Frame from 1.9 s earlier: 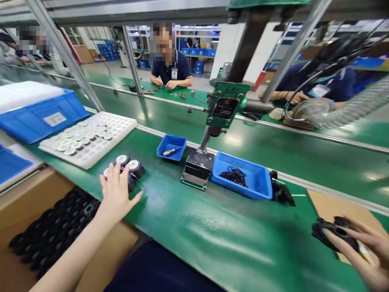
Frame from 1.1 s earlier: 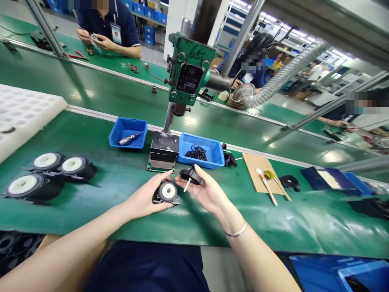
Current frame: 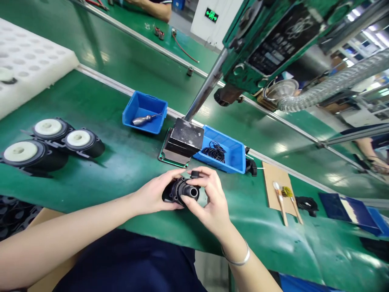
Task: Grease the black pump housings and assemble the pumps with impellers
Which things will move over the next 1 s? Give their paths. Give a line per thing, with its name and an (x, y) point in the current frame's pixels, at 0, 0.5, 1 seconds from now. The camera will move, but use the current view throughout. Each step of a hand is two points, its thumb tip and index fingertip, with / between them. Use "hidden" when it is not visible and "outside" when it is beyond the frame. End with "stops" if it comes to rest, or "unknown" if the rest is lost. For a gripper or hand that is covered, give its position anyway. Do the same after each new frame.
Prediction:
left hand: (181, 206)/(186, 171) (180, 204)/(186, 174) (179, 204)/(187, 186)

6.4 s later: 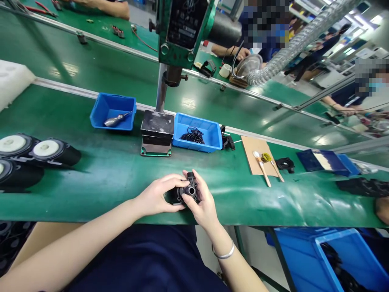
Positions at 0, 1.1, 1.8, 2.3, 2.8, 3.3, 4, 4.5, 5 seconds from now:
black pump body with white impeller: (180, 195) (233, 199) hidden hidden hidden hidden hidden hidden hidden
black pump cover with shaft: (189, 189) (236, 194) hidden hidden hidden hidden hidden hidden hidden
black pump body with white impeller: (55, 152) (55, 152) (55, 152) (55, 152) (55, 152) (69, 157) (153, 177) (149, 176) (144, 176)
black pump cover with shaft: (229, 144) (229, 144) (229, 144) (229, 144) (229, 145) (246, 151) (182, 160) (164, 168) (163, 173)
left hand: (182, 205)/(188, 186) (201, 216)/(205, 189) unknown
right hand: (184, 195)/(193, 171) (226, 203)/(240, 189) (312, 195)/(322, 197) (285, 167)/(286, 160) (238, 151)/(234, 143) (243, 153)/(242, 152) (187, 153)/(182, 153) (162, 167)/(161, 160) (157, 178)/(156, 168)

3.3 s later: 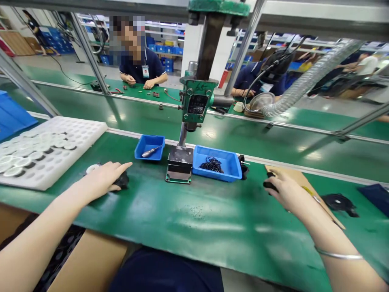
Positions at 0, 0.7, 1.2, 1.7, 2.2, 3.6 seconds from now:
black pump body with white impeller: (120, 179) (175, 200) (172, 198) (169, 198) (167, 199) (165, 204)
black pump cover with shaft: (270, 183) (199, 188) (184, 194) (183, 198) (183, 200) (185, 204)
left hand: (119, 183)/(131, 166) (182, 217)/(179, 183) (182, 216)/(179, 182) (182, 217)/(180, 183) (182, 216)/(182, 184) (180, 216)/(183, 197)
right hand: (266, 185)/(265, 184) (203, 181)/(199, 180) (182, 191)/(182, 186) (178, 201)/(178, 192) (178, 205)/(178, 193) (175, 207)/(183, 198)

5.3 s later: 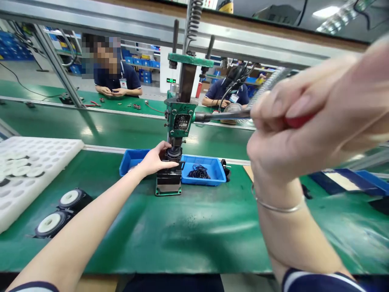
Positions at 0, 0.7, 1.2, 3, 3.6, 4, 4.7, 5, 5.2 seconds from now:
black pump body with white impeller: (171, 161) (170, 160) (171, 161) (179, 233) (204, 230) (217, 229) (351, 235) hidden hidden
black pump cover with shaft: (173, 153) (173, 153) (174, 154) (180, 227) (205, 222) (217, 220) (358, 229) hidden hidden
metal press lever with red grip: hidden (237, 125) (225, 115) (212, 91) stops
left hand: (176, 166)/(170, 150) (177, 167)/(170, 153) (177, 169)/(170, 154) (186, 245)/(179, 225) unknown

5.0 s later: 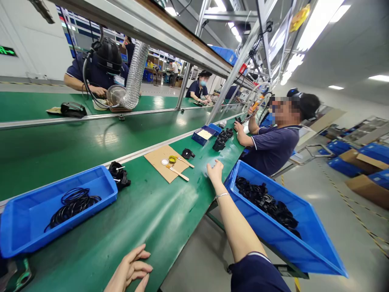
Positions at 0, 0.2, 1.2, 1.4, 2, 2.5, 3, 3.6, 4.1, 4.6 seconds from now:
black pump cover with shaft: (120, 176) (120, 176) (141, 172) (143, 181) (52, 256) outside outside outside outside outside
right hand: (208, 159)/(212, 156) (196, 159)/(197, 153) (143, 165)/(136, 165) (146, 172)/(135, 174) (38, 245)/(28, 256) outside outside outside outside outside

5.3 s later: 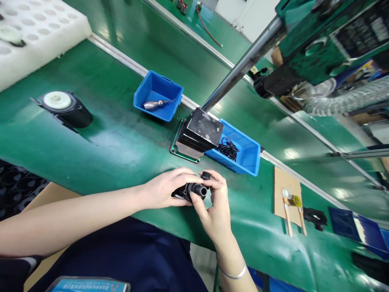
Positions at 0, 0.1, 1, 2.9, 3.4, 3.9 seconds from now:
black pump body with white impeller: (182, 192) (182, 193) (183, 192) (221, 121) (222, 119) (219, 123)
black pump cover with shaft: (196, 189) (196, 189) (197, 190) (233, 110) (235, 108) (232, 113)
left hand: (190, 202)/(203, 182) (190, 201)/(202, 184) (190, 203)/(201, 187) (230, 135)/(227, 102) (231, 136)/(228, 102) (228, 138)/(226, 106)

